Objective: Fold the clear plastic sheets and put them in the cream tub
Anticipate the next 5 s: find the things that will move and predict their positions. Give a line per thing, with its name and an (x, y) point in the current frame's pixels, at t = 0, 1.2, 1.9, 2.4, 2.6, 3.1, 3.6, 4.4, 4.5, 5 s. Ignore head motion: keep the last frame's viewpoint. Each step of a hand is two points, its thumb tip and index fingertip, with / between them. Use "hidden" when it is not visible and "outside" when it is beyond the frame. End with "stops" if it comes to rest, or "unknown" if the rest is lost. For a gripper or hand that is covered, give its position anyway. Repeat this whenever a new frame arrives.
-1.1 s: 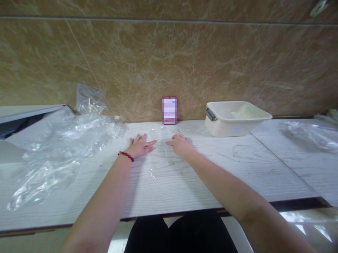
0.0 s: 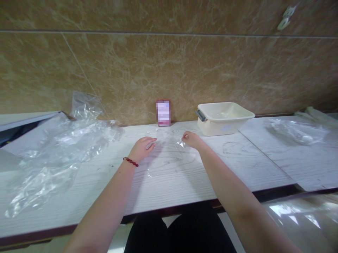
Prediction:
clear plastic sheet: (164, 151) (171, 152) (171, 153) (170, 154) (170, 154) (171, 154) (165, 155) (166, 158) (166, 158) (164, 161)
left hand: (155, 144)/(157, 140) (168, 148)/(170, 146) (167, 148)/(168, 146) (164, 149)/(164, 146) (167, 149)/(167, 144) (173, 162)/(167, 152) (153, 164)/(153, 155) (152, 172)/(152, 174) (151, 168)/(152, 171) (153, 181)/(154, 163)
right hand: (184, 140)/(183, 139) (180, 147)/(176, 145) (178, 151)/(174, 145) (179, 152)/(174, 146) (179, 153)/(174, 146) (181, 155)/(175, 146) (181, 154)/(175, 144) (186, 167)/(181, 156) (185, 176)/(179, 157) (178, 164)/(171, 161)

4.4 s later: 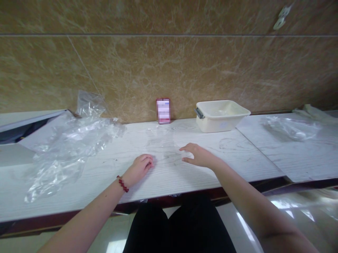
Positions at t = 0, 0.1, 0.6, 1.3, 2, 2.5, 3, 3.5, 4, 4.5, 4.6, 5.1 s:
left hand: (153, 164)/(153, 166) (152, 161)/(152, 164) (153, 172)/(154, 157) (153, 153)/(154, 155) (151, 145)/(150, 146) (152, 145)/(150, 141) (153, 145)/(150, 136) (161, 146)/(162, 140) (163, 152)/(162, 144) (159, 150)/(153, 143) (159, 151)/(153, 144) (163, 153)/(157, 145)
right hand: (184, 161)/(179, 150) (183, 168)/(177, 151) (176, 158)/(170, 156) (177, 151)/(176, 152) (172, 141)/(173, 141) (172, 140)/(173, 140) (172, 140)/(172, 140) (173, 141)/(172, 140) (174, 141)/(175, 134) (178, 140)/(176, 135) (179, 139)/(177, 135) (172, 140)/(169, 137)

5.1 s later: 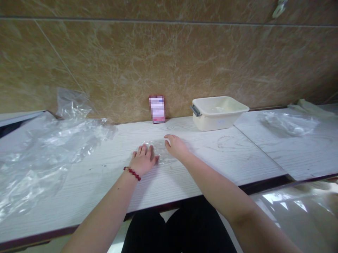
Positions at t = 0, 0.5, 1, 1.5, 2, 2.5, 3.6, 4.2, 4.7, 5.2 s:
clear plastic sheet: (160, 151) (157, 151) (159, 152) (159, 153) (160, 153) (164, 151) (157, 140) (156, 150) (157, 146) (161, 149)
left hand: (158, 156)/(151, 147) (155, 157)/(149, 147) (165, 146)/(165, 139) (156, 148)/(155, 141) (149, 146)/(142, 140) (170, 163)/(168, 149) (146, 138)/(154, 132) (152, 144)/(156, 138) (151, 146)/(153, 137) (152, 146)/(152, 144)
right hand: (167, 141)/(164, 137) (158, 150)/(160, 141) (159, 156)/(159, 141) (162, 148)/(162, 140) (170, 145)/(173, 136) (177, 162)/(176, 162) (174, 123)/(162, 130) (166, 145)/(163, 145) (167, 141)/(164, 140) (169, 140)/(168, 139)

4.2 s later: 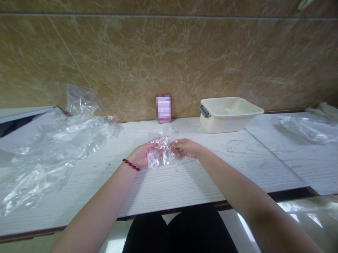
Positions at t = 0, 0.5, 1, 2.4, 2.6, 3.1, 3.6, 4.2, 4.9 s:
clear plastic sheet: (161, 151) (163, 146) (167, 150) (164, 146) (166, 146) (164, 142) (165, 141) stops
left hand: (158, 144)/(161, 138) (156, 146)/(159, 137) (158, 146)/(158, 144) (160, 144)/(158, 139) (161, 145)/(159, 138) (158, 143)/(155, 135) (159, 147)/(157, 136) (159, 148)/(160, 137) (159, 144)/(159, 139)
right hand: (172, 146)/(169, 146) (173, 142)/(170, 140) (175, 141)/(174, 140) (173, 148)/(176, 147) (171, 154)/(171, 149) (172, 146)/(173, 146) (175, 141)/(178, 139) (177, 142)/(173, 141) (181, 132)/(176, 133)

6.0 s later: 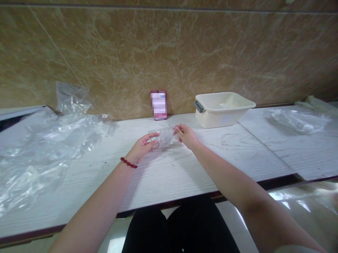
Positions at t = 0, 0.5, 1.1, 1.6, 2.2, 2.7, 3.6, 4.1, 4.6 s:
clear plastic sheet: (165, 137) (165, 138) (168, 149) (167, 143) (200, 113) (220, 95) (218, 106) (217, 107) (221, 106)
left hand: (158, 142)/(159, 134) (151, 136)/(149, 124) (166, 151)/(169, 142) (165, 150)/(166, 134) (163, 146)/(162, 130) (164, 145)/(160, 128) (163, 145)/(160, 128) (164, 145)/(162, 129) (164, 146)/(166, 137)
right hand: (174, 127)/(174, 130) (176, 125)/(175, 127) (174, 127)/(169, 138) (170, 134)/(172, 135) unknown

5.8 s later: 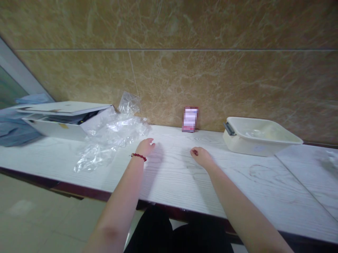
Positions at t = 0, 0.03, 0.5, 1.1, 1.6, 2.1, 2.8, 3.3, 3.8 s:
clear plastic sheet: (95, 156) (95, 156) (97, 156) (100, 155) (133, 157) (171, 152) (181, 149) (198, 138) (193, 135)
right hand: (192, 152)/(191, 154) (192, 152)/(191, 154) (192, 153)/(191, 154) (192, 153)/(191, 155) (186, 153)/(185, 152) (175, 153)/(189, 138) (202, 141)/(203, 142) (196, 124)/(198, 123) (205, 124)/(206, 125)

